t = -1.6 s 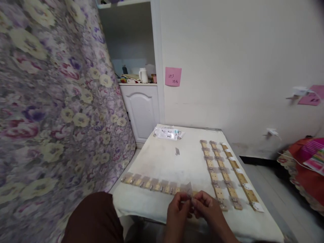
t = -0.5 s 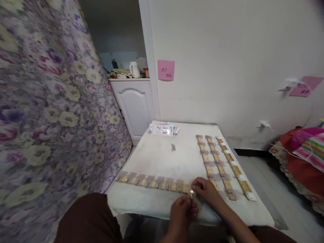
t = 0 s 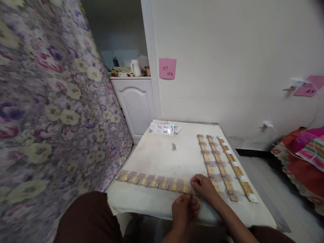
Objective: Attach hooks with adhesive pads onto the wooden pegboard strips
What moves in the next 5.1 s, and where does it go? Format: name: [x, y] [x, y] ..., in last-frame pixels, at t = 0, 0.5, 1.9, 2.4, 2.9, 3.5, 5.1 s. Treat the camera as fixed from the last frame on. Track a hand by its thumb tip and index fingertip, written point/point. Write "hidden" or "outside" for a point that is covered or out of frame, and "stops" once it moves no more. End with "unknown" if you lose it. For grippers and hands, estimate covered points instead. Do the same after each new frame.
right hand: [194, 183]/[193, 185] [193, 182]/[192, 184] [193, 188]/[192, 184] [193, 189]/[192, 183] [193, 190]/[191, 184] [205, 171]/[203, 170] [180, 149]/[180, 152]

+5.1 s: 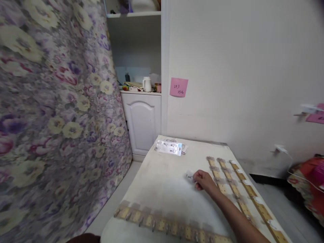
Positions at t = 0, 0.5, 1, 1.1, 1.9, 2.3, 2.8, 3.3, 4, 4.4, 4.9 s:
clear adhesive hook: [189, 177] [218, 218] [219, 229] [218, 228] [220, 241] [217, 241] outside outside outside [232, 241] [232, 241]
right hand: [194, 176]/[195, 179] [223, 212]/[221, 216] [225, 228]/[223, 228] [224, 228]/[222, 228] [223, 234]/[216, 228] [223, 235]/[216, 227] [224, 241]/[222, 241] [237, 233]/[236, 228] [237, 234]/[235, 233] [235, 231]/[230, 228] [237, 232]/[229, 228]

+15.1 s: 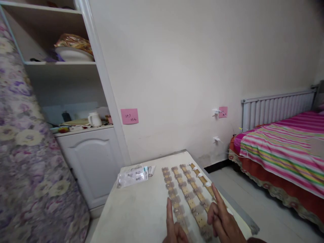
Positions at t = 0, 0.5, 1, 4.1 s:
wooden pegboard strip: [209, 187] [209, 187] [209, 187] [178, 204]
white adhesive hook: [192, 165] [192, 165] [192, 165] [156, 185]
white adhesive hook: [197, 172] [197, 172] [197, 172] [166, 193]
white adhesive hook: [208, 184] [208, 184] hidden [178, 205]
right hand: [215, 213]/[215, 186] [214, 213]/[215, 185] [211, 208]/[211, 182] [199, 229]/[194, 206]

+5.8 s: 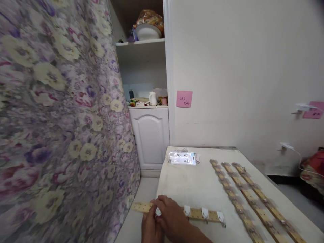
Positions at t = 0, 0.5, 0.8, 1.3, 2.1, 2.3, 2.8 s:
wooden pegboard strip: [180, 212] [178, 210] [178, 210] [177, 208] [161, 200] [156, 201] [150, 202]
white adhesive hook: [158, 211] [164, 213] [165, 212] [174, 224] stops
white adhesive hook: [205, 213] [205, 212] [206, 212] [206, 212] [183, 225] stops
white adhesive hook: [221, 217] [220, 216] [222, 217] [221, 216] [204, 213] [200, 213] [190, 211]
left hand: [157, 201]/[159, 199] [163, 212]/[159, 200] [158, 202]/[159, 198] [163, 201]/[160, 196] [153, 196]/[152, 192] [150, 196]/[149, 192] [139, 198]/[139, 195]
right hand: [161, 219]/[153, 203] [168, 217]/[163, 209] [170, 215]/[165, 210] [179, 215]/[171, 207] [191, 209]/[185, 197] [194, 211]/[185, 201] [198, 206]/[191, 197]

